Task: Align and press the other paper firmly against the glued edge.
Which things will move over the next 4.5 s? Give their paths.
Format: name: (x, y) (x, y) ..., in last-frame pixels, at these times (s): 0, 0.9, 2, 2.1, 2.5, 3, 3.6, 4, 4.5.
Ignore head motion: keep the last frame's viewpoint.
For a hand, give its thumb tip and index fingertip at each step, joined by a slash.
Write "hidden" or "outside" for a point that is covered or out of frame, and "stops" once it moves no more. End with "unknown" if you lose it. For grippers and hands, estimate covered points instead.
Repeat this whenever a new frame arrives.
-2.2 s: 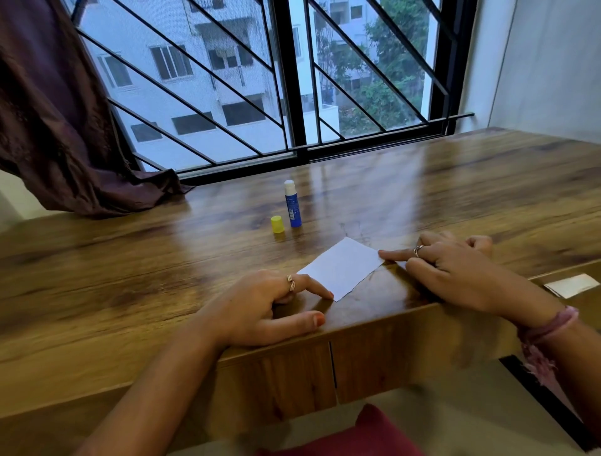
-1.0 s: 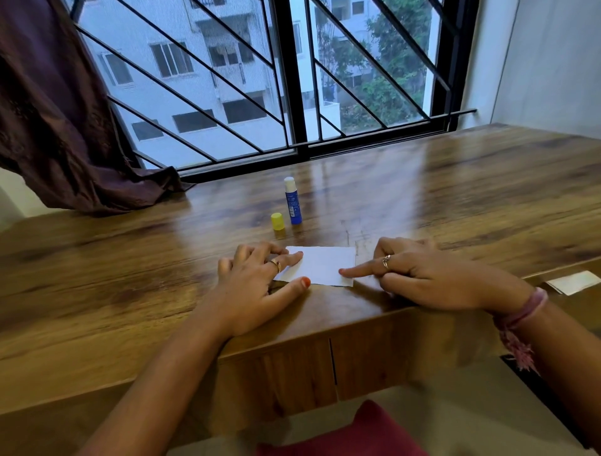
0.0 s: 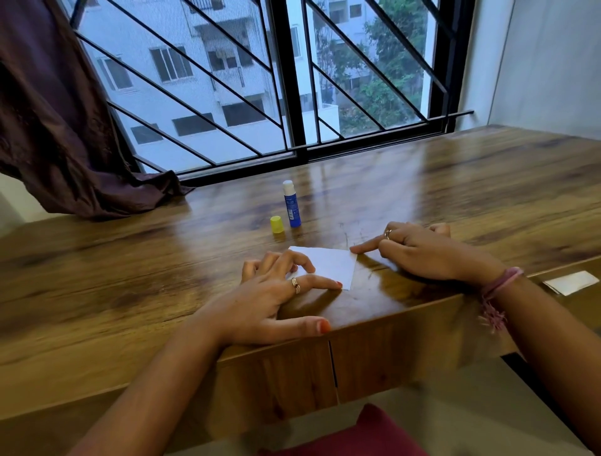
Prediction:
white paper: (322, 266) (336, 264) (338, 266) (337, 266) (336, 266) (334, 262) (347, 233) (351, 225) (350, 224)
left hand: (323, 320)/(342, 279) (320, 304)/(329, 278) (320, 281)/(307, 249) (322, 282)/(307, 249) (321, 282)/(306, 247) (318, 274)/(303, 241) (282, 237)/(271, 224) (292, 242)/(271, 222) (301, 216)/(260, 200)
right hand: (375, 237)/(350, 255) (378, 255)/(353, 262) (373, 247)/(349, 246) (366, 247)/(338, 244) (356, 270)/(327, 254) (339, 283)/(314, 266) (357, 241)/(338, 239) (357, 246)/(339, 219) (358, 243)/(344, 207)

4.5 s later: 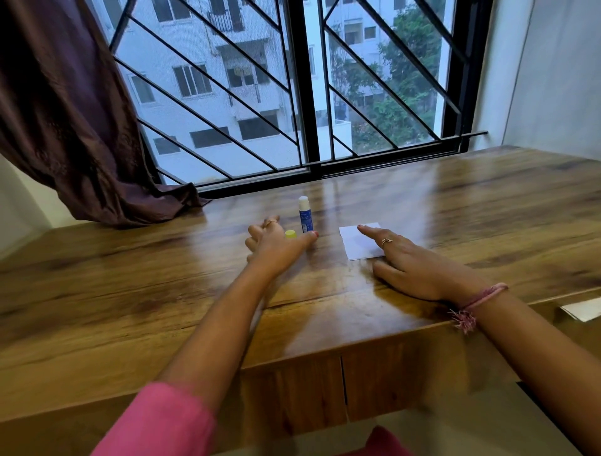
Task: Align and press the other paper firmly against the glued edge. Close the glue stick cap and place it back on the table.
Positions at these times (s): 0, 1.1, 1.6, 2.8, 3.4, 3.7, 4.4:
blue glue stick: (306, 217) (313, 216) (320, 236) (330, 244) (331, 246) (330, 247) (333, 252)
left hand: (315, 231)/(276, 214) (323, 215)/(317, 209) (315, 239)/(328, 227) (326, 241)/(337, 234) (328, 247)/(336, 239) (328, 248)/(335, 240) (333, 251)/(339, 245)
right hand: (371, 260)/(357, 224) (368, 258)/(356, 227) (322, 285)/(328, 263) (336, 272)/(325, 280) (322, 281)/(336, 278) (330, 279)/(327, 279) (323, 289)/(332, 284)

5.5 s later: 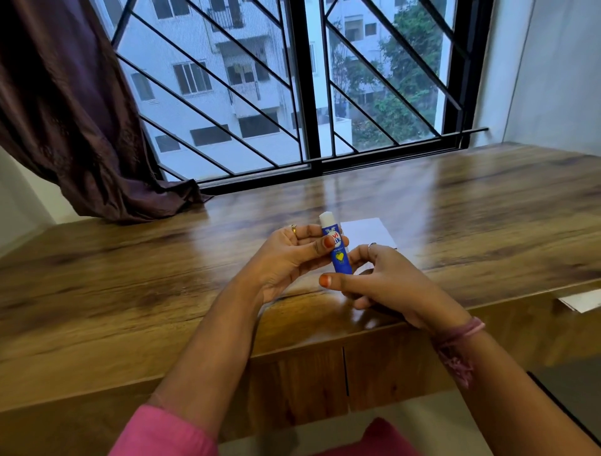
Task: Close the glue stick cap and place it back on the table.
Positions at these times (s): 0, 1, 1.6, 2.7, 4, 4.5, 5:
right hand: (321, 279)/(334, 269) (320, 275)/(338, 266) (330, 273)/(328, 268) (334, 268)/(325, 268) (326, 273)/(336, 273) stops

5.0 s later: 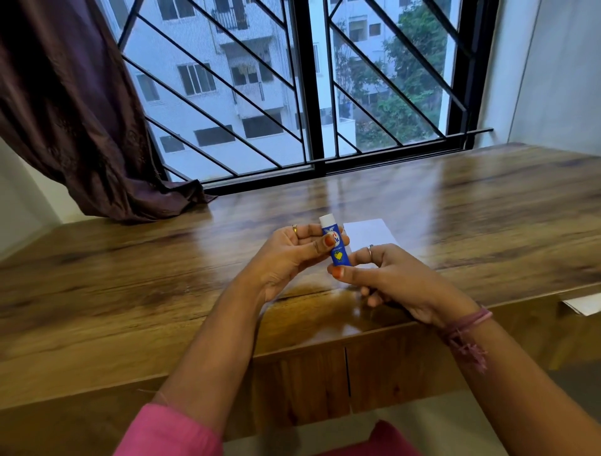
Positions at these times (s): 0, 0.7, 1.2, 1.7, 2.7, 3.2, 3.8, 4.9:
blue glue stick: (335, 243) (334, 239) (338, 243) (336, 249) (333, 249) (330, 250) (329, 255) (306, 227)
yellow glue stick cap: hidden hidden (297, 234) (299, 236) (321, 221) (322, 220) (326, 223) (305, 207)
left hand: (334, 242)/(342, 233) (333, 235)/(340, 229) (245, 204)/(249, 196) (305, 240)/(305, 222) (321, 225)/(319, 218) (324, 228)/(322, 215) (324, 230)/(325, 224) (314, 242)/(304, 229)
right hand: (331, 273)/(331, 272) (326, 270)/(337, 256) (329, 271)/(340, 261) (329, 275)/(341, 264) (329, 270)/(338, 260) (331, 291)/(329, 206) (329, 284)/(315, 208) (362, 247)/(363, 233)

